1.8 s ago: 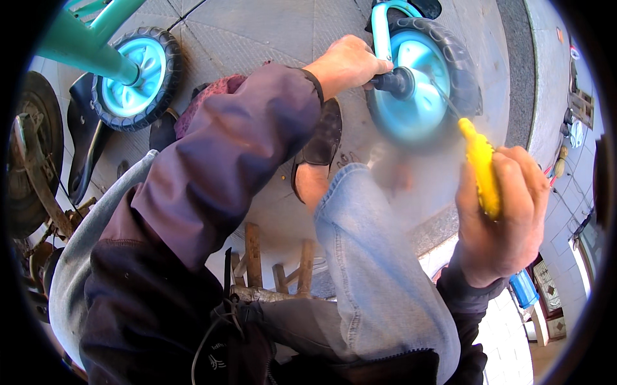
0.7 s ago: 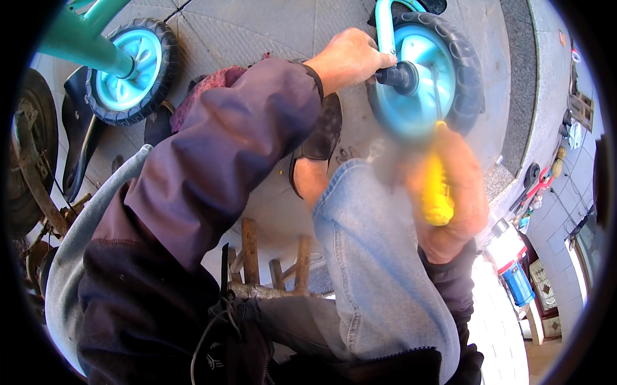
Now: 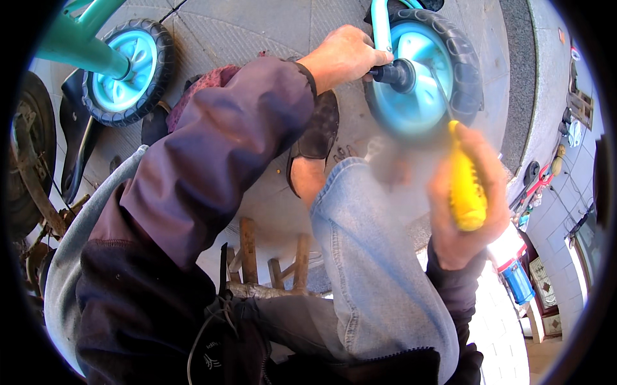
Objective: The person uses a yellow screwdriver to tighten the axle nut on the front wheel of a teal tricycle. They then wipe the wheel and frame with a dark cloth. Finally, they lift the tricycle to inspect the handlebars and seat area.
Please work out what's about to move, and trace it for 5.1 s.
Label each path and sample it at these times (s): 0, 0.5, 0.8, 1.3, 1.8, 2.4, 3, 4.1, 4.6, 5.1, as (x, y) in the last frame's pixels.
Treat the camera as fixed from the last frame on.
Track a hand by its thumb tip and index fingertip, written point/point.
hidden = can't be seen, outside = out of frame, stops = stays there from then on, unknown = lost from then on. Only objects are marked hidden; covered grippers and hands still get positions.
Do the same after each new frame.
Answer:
yellow screwdriver: (461, 162) (498, 144) (504, 142) (484, 146) (476, 144) (491, 123) (499, 40) (519, 117) (486, 135) (454, 154)
right hand: (442, 163)/(466, 141) (484, 134)/(507, 118) (503, 132)/(518, 117) (463, 135)/(488, 118) (457, 131)/(487, 113) (472, 108)/(499, 102) (493, 16)/(509, 14) (528, 99)/(539, 95) (482, 124)/(507, 120) (438, 143)/(470, 132)

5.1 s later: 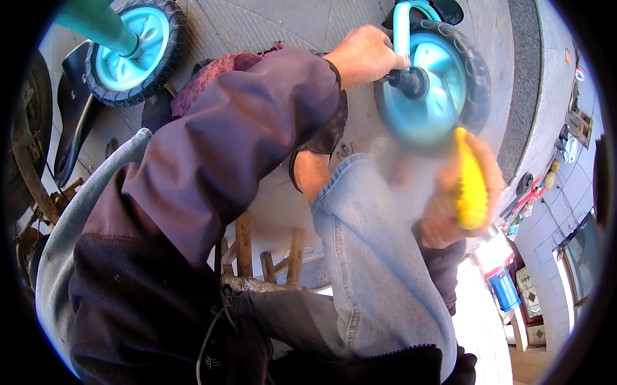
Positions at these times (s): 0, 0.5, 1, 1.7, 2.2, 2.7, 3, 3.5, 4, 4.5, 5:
yellow screwdriver: (467, 162) (519, 230) (397, 176) hidden hidden (391, 181) stops
dark maroon cloth: (212, 73) (212, 73) (212, 73) (225, 102) (405, 34) (360, 46) (384, 39) (416, 26) (393, 69) (395, 63) (421, 36)
teal tricycle: (410, 67) (409, 68) (433, 79) (433, 79) (433, 79) (434, 80) (435, 89) (428, 81) (430, 74) (427, 93) (428, 93)
left hand: (407, 64)/(387, 58) (406, 64)/(387, 60) (381, 27)/(372, 24) (212, 84)/(208, 68) (393, 48)/(392, 30) (429, 98)/(433, 87) (427, 91)/(427, 83) (418, 80)/(416, 72) (419, 59)/(422, 44) (416, 74)/(429, 68) (424, 75)/(418, 69)
right hand: (450, 150)/(481, 142) (547, 254)/(540, 227) (389, 178)/(397, 179) (373, 160)/(381, 158) (395, 160)/(395, 157) (471, 168)/(476, 166) (488, 127)/(495, 123) (474, 106)/(468, 101) stops

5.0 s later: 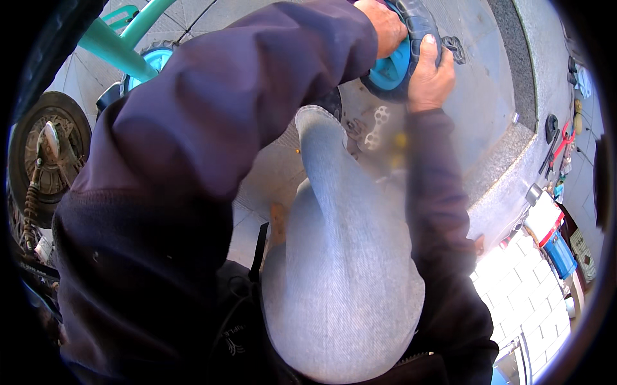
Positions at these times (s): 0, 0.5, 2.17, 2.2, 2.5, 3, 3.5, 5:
dark maroon cloth: (371, 5) hidden (359, 53) (360, 54) (368, 58) (351, 48) (345, 57) (335, 65)
teal tricycle: (389, 46) (386, 49) (377, 41) (379, 42) (385, 47) (373, 35) (370, 32) (365, 37)
left hand: (384, 34)/(379, 33) (380, 38)/(373, 36) (373, 34)/(371, 33) (374, 34)/(371, 33) (387, 37)/(380, 35) (343, 50)/(355, 44) (378, 90)/(392, 76) (345, 95)/(350, 80)
right hand: (429, 37)/(430, 42) (426, 36)/(427, 44) (430, 36)/(427, 43) (429, 36)/(427, 43) (433, 37)/(430, 43) (419, 14)/(423, 29) (422, 7)/(417, 23) (391, 159)/(403, 163)

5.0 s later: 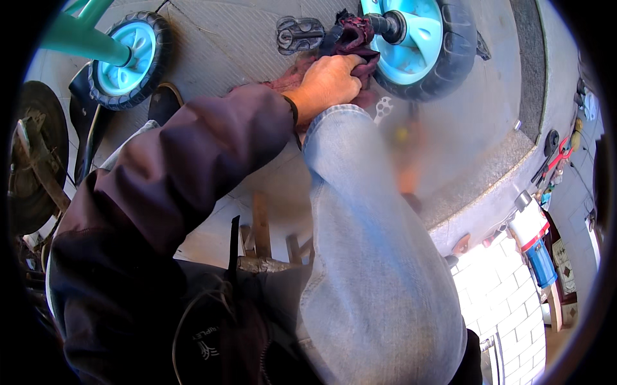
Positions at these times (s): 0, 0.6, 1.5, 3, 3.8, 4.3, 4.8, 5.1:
yellow screwdriver: (402, 135) (409, 137) hidden (437, 129) (433, 124) (418, 126) (364, 159) (348, 156)
dark maroon cloth: (345, 46) (363, 41) (337, 65) (334, 65) (327, 62) (322, 68) stops
teal tricycle: (386, 19) (392, 19) (390, 34) (393, 32) stops
left hand: (352, 82)/(358, 64) (384, 86)/(393, 73) (371, 105)/(383, 81) (380, 104)/(374, 81) (378, 102)/(367, 82) (371, 102)/(364, 85) (383, 109)/(383, 86) (372, 109)/(373, 85)
right hand: (390, 153)/(400, 158) (377, 164)/(385, 165) (367, 144)/(379, 150) (425, 119)/(437, 104) (432, 118)/(444, 100) (417, 123)/(430, 107) (411, 143)/(413, 121) (398, 139)/(404, 115)

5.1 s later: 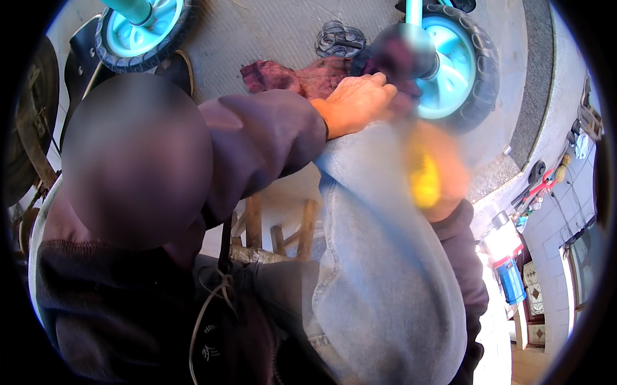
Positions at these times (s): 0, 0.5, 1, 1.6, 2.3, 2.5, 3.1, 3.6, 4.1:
yellow screwdriver: (422, 168) (431, 168) (429, 171) (487, 164) (485, 129) (507, 110) (489, 115) (529, 161) (505, 150)
dark maroon cloth: (347, 67) (347, 67) (348, 66) (348, 67) (340, 74) (339, 74) (338, 75) (325, 72) (331, 76)
right hand: (415, 148)/(427, 129) (419, 145)/(439, 127) (421, 150)/(436, 137) (458, 146)/(479, 128) (460, 117)/(472, 107) (481, 105)/(488, 93) (459, 113)/(467, 100) (515, 145)/(529, 132) (483, 135)/(497, 122)

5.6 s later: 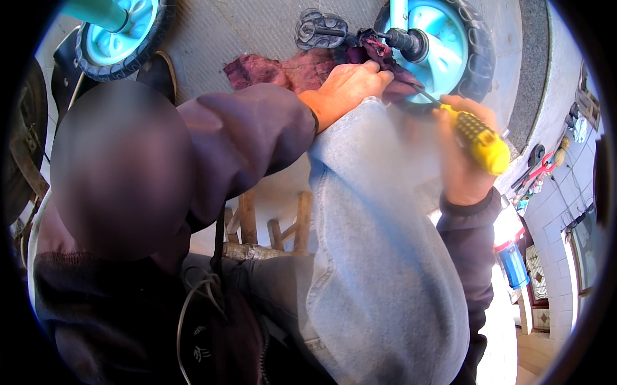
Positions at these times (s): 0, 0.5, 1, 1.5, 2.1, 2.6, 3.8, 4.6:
yellow screwdriver: (470, 131) (460, 144) (450, 158) (468, 167) (508, 219) (456, 168) (522, 57) (505, 70)
dark maroon cloth: (323, 69) (323, 69) (321, 70) (332, 67) (324, 73) (365, 64) (303, 88) (304, 93)
left hand: (383, 104)/(382, 84) (381, 99)/(387, 85) (373, 96)/(384, 77) (389, 100)/(404, 68) (387, 94)/(387, 82) (352, 101)/(347, 89) (360, 121)/(358, 113) (364, 100)/(356, 89)
right hand: (444, 117)/(453, 104) (435, 124)/(448, 110) (429, 134)/(444, 117) (453, 143)/(471, 130) (496, 201)/(508, 193) (432, 170)/(440, 168) (493, 39)/(494, 51) (475, 60)/(488, 69)

